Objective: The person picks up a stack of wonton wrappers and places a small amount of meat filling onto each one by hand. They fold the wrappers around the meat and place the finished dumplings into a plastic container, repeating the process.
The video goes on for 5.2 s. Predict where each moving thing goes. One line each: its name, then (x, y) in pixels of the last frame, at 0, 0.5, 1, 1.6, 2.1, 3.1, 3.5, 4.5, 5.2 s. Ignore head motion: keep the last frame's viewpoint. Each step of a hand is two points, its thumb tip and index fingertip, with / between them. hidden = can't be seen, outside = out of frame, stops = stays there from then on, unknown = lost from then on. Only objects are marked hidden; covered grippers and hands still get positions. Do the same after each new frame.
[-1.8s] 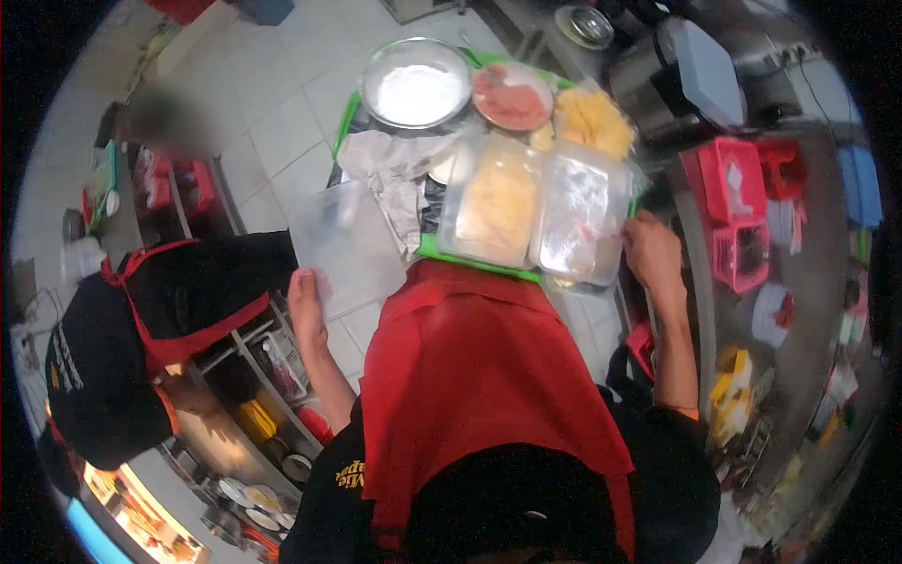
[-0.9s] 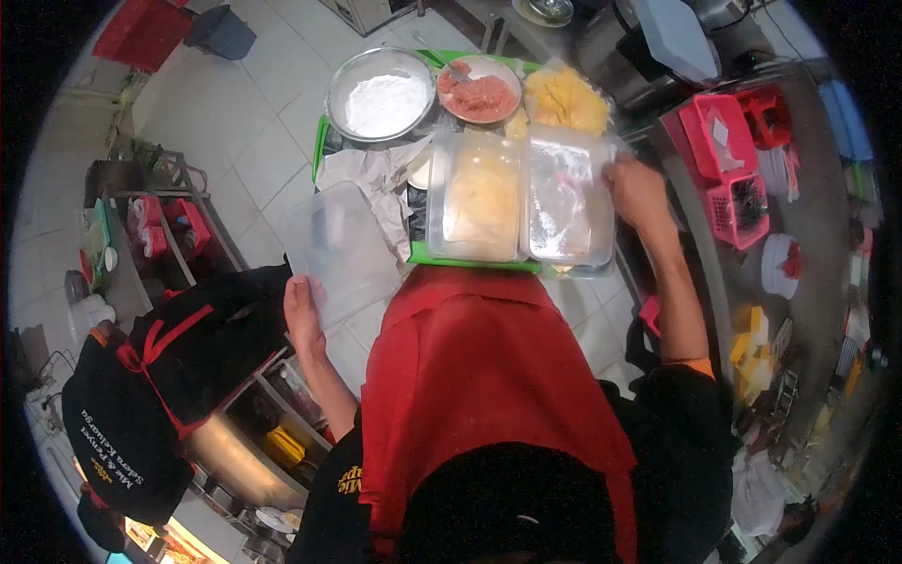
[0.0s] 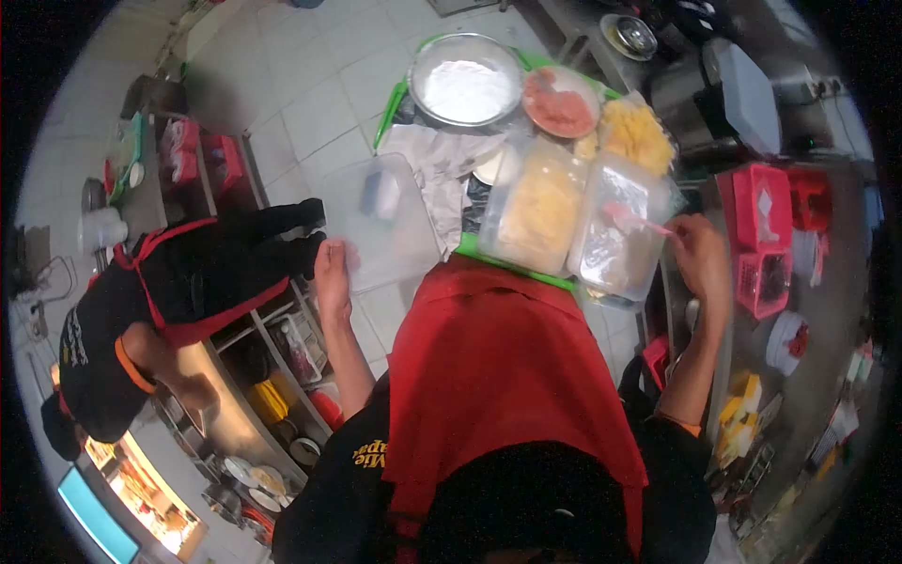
translucent plastic lid: (375, 223) (389, 213) (399, 192) (375, 180) (343, 206) (352, 177) (352, 177) (322, 170) (172, 172)
pink plastic spoon: (637, 221) (483, 107) (462, 104) stops
flour-dusted clear plastic container: (620, 228) (620, 228) (618, 228) (542, 208) (535, 208) (541, 208) (552, 212) (517, 184) (296, 127)
crumpled white paper: (437, 166) (437, 166) (437, 166) (437, 166) (437, 166) (443, 157) (424, 156) (408, 182) (219, 180)
left hand: (338, 242)/(347, 243) (357, 222)/(365, 221) (370, 200)/(356, 190) (371, 213)/(353, 202) (386, 216)/(378, 204) (458, 198)/(442, 161) (424, 184)/(411, 165) (381, 203)/(367, 194) (232, 213)/(226, 202)
right hand: (676, 236)/(673, 227) (546, 128)/(551, 100) (646, 249)/(661, 241) (591, 239)/(598, 233) (573, 239)/(583, 230) (582, 241)/(590, 230) (593, 248)/(600, 235) (567, 224)/(571, 206) (326, 132)/(337, 120)

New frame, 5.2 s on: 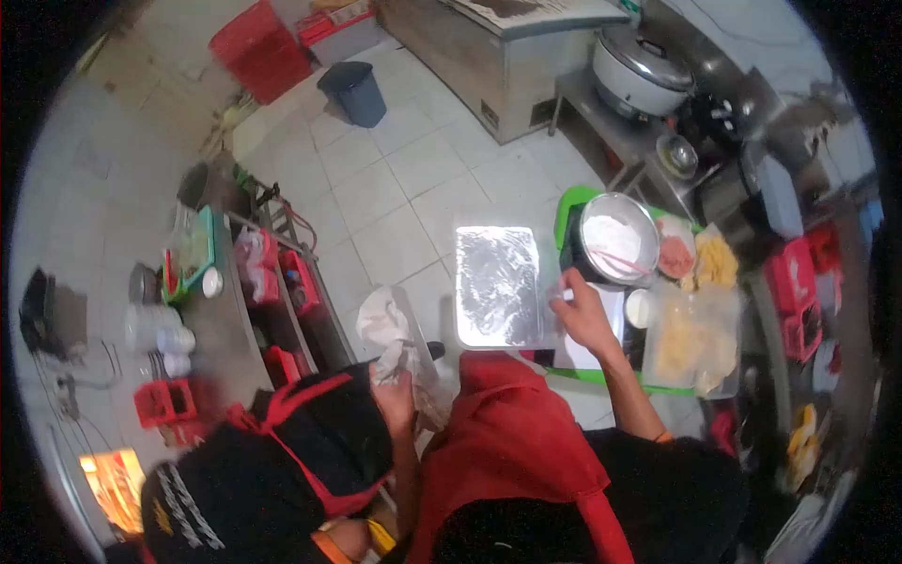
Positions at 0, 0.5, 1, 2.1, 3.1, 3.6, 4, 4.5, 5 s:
translucent plastic lid: (402, 336) (351, 185) (383, 62) (508, 5) hidden hidden hidden hidden hidden
flour-dusted clear plastic container: (502, 288) (447, 189) (490, 112) (600, 134) (676, 338) (677, 347) stops
crumpled white paper: (385, 330) (324, 238) (350, 105) hidden hidden hidden hidden hidden hidden
left hand: (407, 370)/(394, 356) (339, 246)/(337, 259) (356, 100)/(357, 99) outside (699, 165)/(702, 169) (714, 269)/(718, 274) (714, 280)/(713, 283) (719, 247)/(717, 249) (717, 245)/(715, 249)
right hand: (557, 301)/(562, 289) (482, 189)/(492, 183) (514, 117)/(525, 117) (600, 140)/(605, 149) (675, 330)/(668, 335) (693, 289)/(691, 303) (701, 249)/(703, 256) (713, 279)/(711, 283) (721, 276)/(722, 282)

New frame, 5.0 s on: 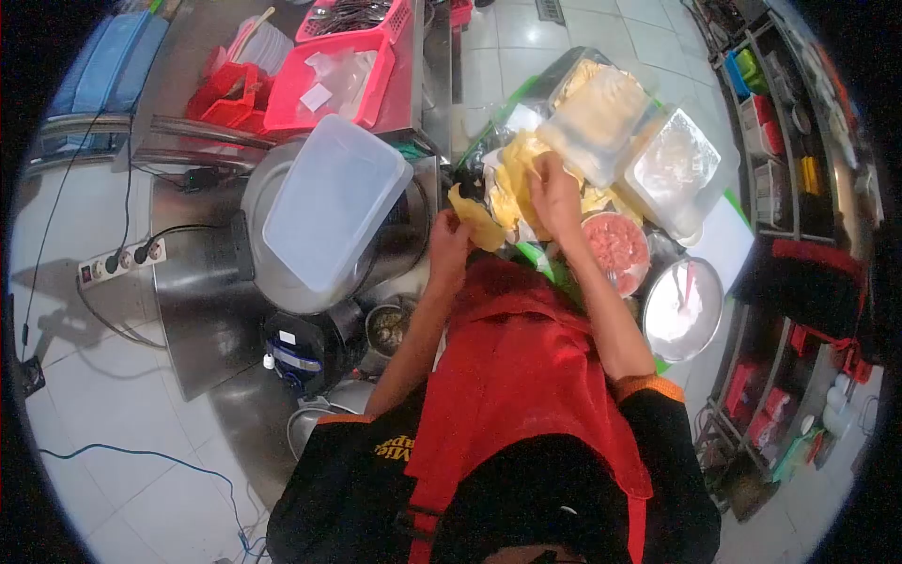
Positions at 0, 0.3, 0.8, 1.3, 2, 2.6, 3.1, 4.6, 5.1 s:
stack of yellow wonton wrappers: (476, 220) (499, 183) (484, 230) (470, 235) (471, 234) (474, 231) (482, 226) (523, 214) (518, 216)
left hand: (471, 218)/(467, 208) (507, 215)/(500, 200) (480, 226)/(486, 212) (456, 225)/(463, 213) (456, 225)/(463, 212) (459, 221)/(466, 210) (465, 217)/(474, 206) (503, 201)/(511, 192) (493, 199)/(503, 192)
right hand: (531, 175)/(536, 165) (514, 199)/(524, 190) (507, 221)/(509, 210) (534, 183)/(554, 175) (531, 186)/(537, 179) (555, 175)/(553, 179) (548, 170)/(554, 166) (612, 163)/(600, 155) (613, 150)/(601, 134)

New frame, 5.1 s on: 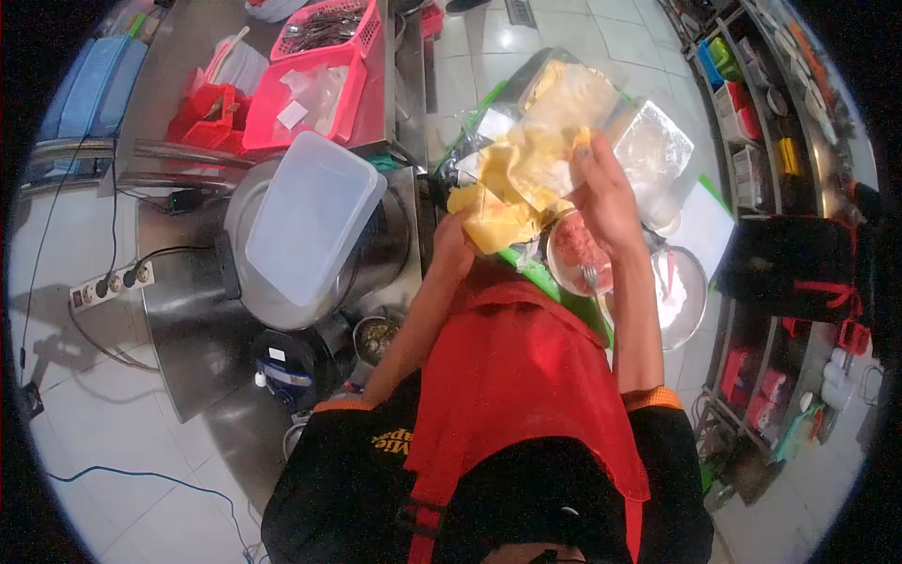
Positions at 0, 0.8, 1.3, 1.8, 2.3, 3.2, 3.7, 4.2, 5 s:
stack of yellow wonton wrappers: (493, 220) (492, 207) (498, 196) (482, 195) (480, 191) (492, 193) (499, 205) (454, 247) (442, 244)
left hand: (467, 204)/(477, 197) (475, 199)/(488, 186) (479, 182)/(496, 166) (468, 188)/(467, 172) (463, 185)/(471, 169) (486, 196)/(494, 173) (500, 222)/(504, 201) (435, 241)/(445, 226) (427, 242)/(428, 224)
right hand: (579, 146)/(566, 132) (515, 167)/(511, 158) (507, 183)/(509, 172) (530, 193)/(527, 186) (508, 228)/(514, 218) (550, 191)/(526, 173) (538, 203)/(529, 190) (496, 230)/(491, 221) (524, 188)/(531, 181)

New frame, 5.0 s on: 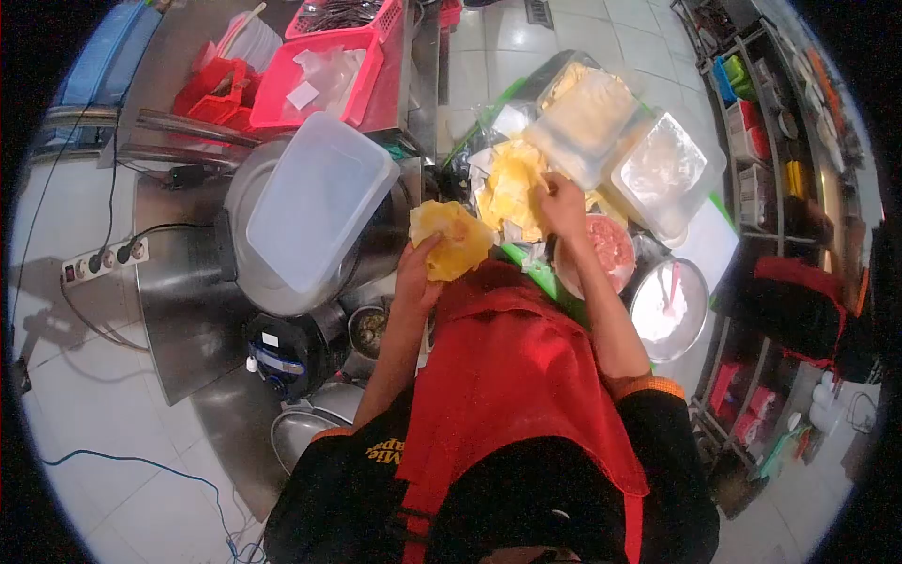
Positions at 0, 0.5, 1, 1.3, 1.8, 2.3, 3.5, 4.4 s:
stack of yellow wonton wrappers: (451, 238) (469, 226) (484, 225) (472, 242) (450, 241) (463, 234) (458, 243) (451, 233)
left hand: (437, 235)/(438, 217) (457, 221)/(462, 206) (463, 201)/(488, 191) (452, 228)/(471, 217) (431, 236)/(437, 219) (441, 224)/(452, 213) (424, 231)/(443, 217) (421, 217)/(441, 208)
right hand: (538, 188)/(545, 182) (561, 185)/(551, 174) (509, 208)/(513, 190) (499, 222)/(510, 213) (529, 196)/(543, 186) (536, 176)/(542, 158) (537, 182)/(563, 189) (530, 204)/(565, 190)

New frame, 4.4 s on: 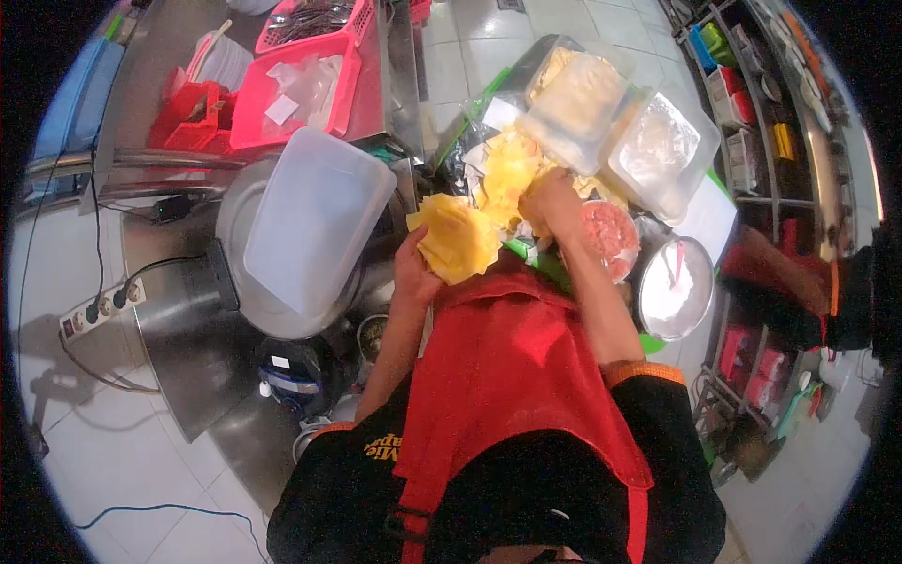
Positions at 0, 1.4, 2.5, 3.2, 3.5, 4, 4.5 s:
stack of yellow wonton wrappers: (455, 237) (552, 217) (564, 217) (562, 212) (567, 214) (560, 210) (558, 224)
left hand: (423, 225)/(441, 212) (537, 199)/(554, 182) (562, 224)/(568, 189) (569, 225)/(554, 181) (568, 227)/(556, 187) (571, 230)/(555, 185) (549, 228)/(543, 193)
right hand: (530, 197)/(563, 179) (580, 208)/(586, 173) (585, 234)/(606, 184) (586, 233)/(601, 187) (586, 235)/(601, 190) (569, 241)/(597, 192) (593, 235)/(595, 198)

